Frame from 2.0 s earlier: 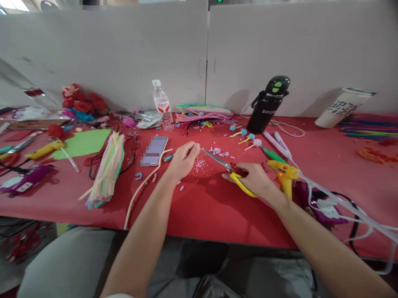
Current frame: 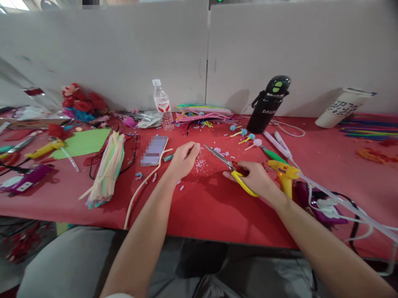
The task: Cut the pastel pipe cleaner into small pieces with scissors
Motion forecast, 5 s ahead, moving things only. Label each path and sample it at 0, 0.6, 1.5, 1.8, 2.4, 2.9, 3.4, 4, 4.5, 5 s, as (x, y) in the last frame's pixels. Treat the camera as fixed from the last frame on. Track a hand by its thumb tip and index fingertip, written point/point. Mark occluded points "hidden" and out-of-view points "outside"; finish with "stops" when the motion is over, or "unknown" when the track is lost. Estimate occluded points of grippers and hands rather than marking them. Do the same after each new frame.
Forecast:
short lilac pipe cleaner piece: (200, 147) (200, 147) (201, 146) (201, 147) (201, 147) (201, 147) (200, 147) (200, 147) (199, 146) (195, 156)
left hand: (200, 145)/(198, 157) (199, 142)/(196, 158) (200, 143)/(199, 157) (200, 143)/(198, 157) (199, 143)/(197, 157) (200, 143)/(198, 158) (200, 143)/(197, 157) (199, 143)/(197, 158) (199, 143)/(196, 158) (195, 156)/(188, 166)

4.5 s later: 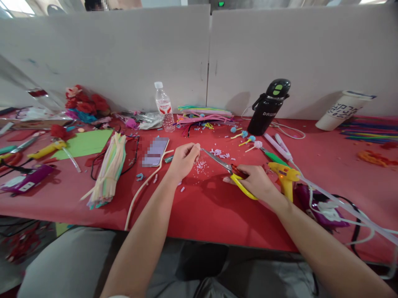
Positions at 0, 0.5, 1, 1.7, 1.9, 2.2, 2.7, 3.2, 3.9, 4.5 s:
yellow and red handled scissors: (233, 172) (237, 166) (238, 163) (238, 164) (236, 164) (235, 166) (233, 168) stops
short lilac pipe cleaner piece: (200, 148) (196, 157) hidden hidden hidden hidden hidden hidden hidden hidden
short lilac pipe cleaner piece: hidden hidden hidden (211, 151) (206, 147) (201, 145) (203, 146) stops
left hand: (200, 145)/(197, 160) (196, 157)/(189, 167) (200, 157)/(202, 156) (210, 152)/(209, 152) (206, 148)/(204, 149) (202, 149)/(199, 146) (202, 147)/(201, 152) stops
right hand: (226, 180)/(245, 180) (230, 173)/(249, 175) (232, 169)/(250, 173) (231, 169)/(247, 173) (231, 170)/(248, 173) (230, 172)/(248, 174) (229, 176)/(245, 176) stops

